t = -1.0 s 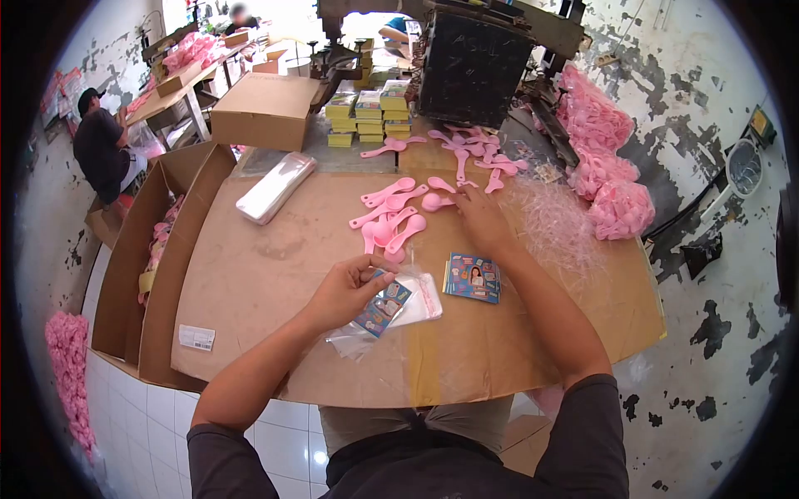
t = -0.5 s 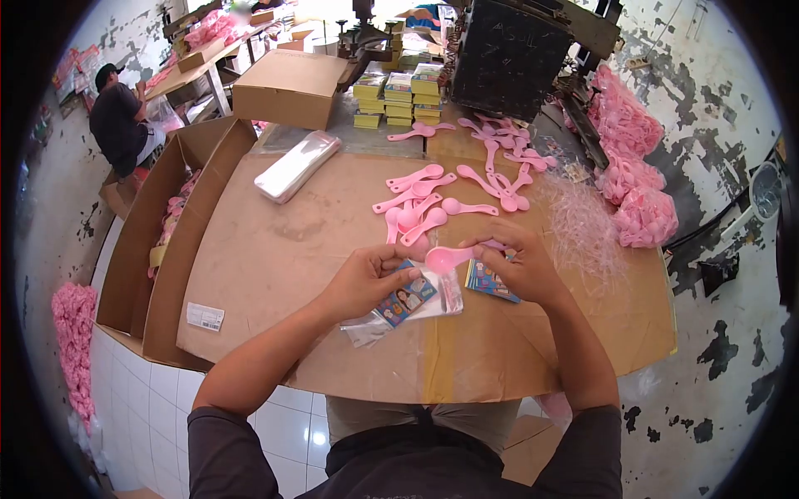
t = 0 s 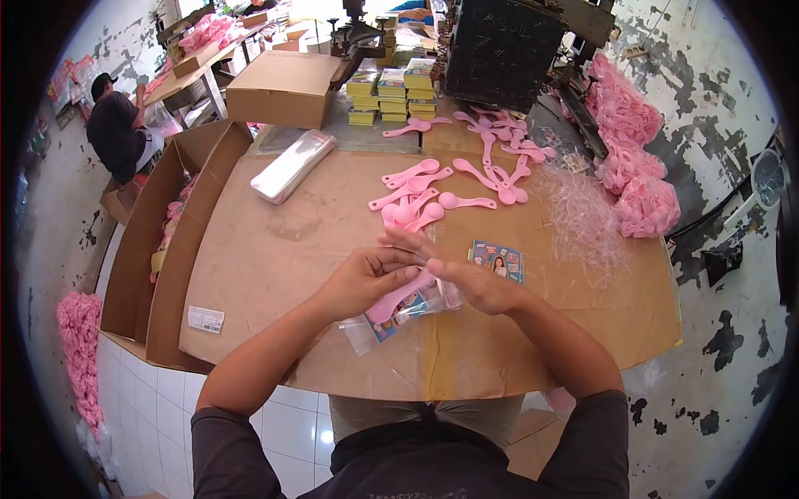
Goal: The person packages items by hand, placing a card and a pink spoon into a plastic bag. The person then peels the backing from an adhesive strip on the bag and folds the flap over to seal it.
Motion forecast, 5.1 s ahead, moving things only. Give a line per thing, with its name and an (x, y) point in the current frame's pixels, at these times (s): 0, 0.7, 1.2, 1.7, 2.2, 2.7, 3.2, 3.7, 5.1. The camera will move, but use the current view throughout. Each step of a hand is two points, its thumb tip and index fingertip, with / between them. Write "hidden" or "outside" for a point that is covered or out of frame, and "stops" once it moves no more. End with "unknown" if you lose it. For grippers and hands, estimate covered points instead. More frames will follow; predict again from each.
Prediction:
clear plastic bag: (392, 308) (416, 281) (407, 291) (397, 304) (389, 295) (397, 297) (394, 310) (396, 290) (438, 281)
printed card with yellow back: (399, 309) (430, 284) (409, 298) (398, 309) (392, 297) (396, 307) (394, 317) (395, 297) (437, 282)
pink plastic spoon: (402, 294) (409, 281) (400, 309) (392, 333) (369, 324) (385, 333) (382, 343) (388, 324) (441, 313)
left hand: (415, 273)/(427, 265) (409, 293)/(428, 244) (413, 265)/(422, 239) (406, 274)/(411, 251) (408, 268)/(410, 240) (411, 270)/(415, 241) (411, 281)/(412, 239) (409, 256)/(411, 228) (420, 252)/(424, 242)
right hand: (429, 264)/(391, 234) (444, 237)/(448, 231) (427, 237)/(424, 219) (410, 255)/(405, 234) (438, 224)/(437, 215) (509, 233)/(508, 214) (421, 254)/(417, 239) (588, 203)/(583, 197) (458, 254)/(452, 244)

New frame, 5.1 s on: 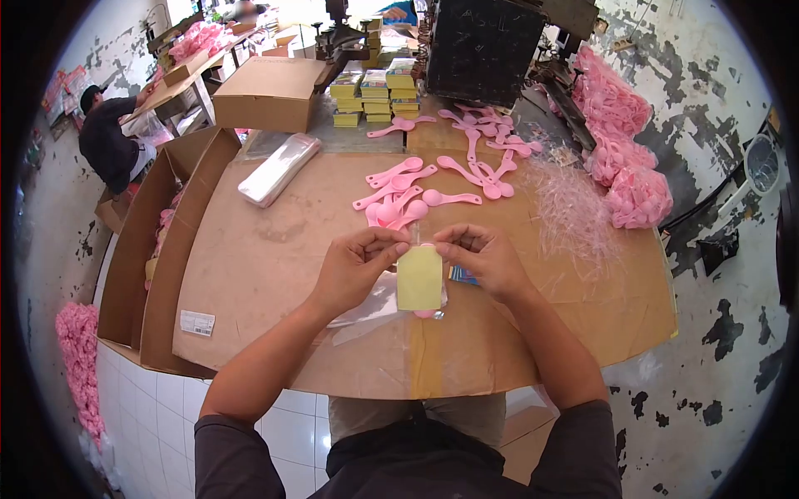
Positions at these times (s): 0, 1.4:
left hand: (401, 249)/(406, 239) (407, 271)/(405, 253)
right hand: (440, 249)/(433, 240) (440, 270)/(429, 244)

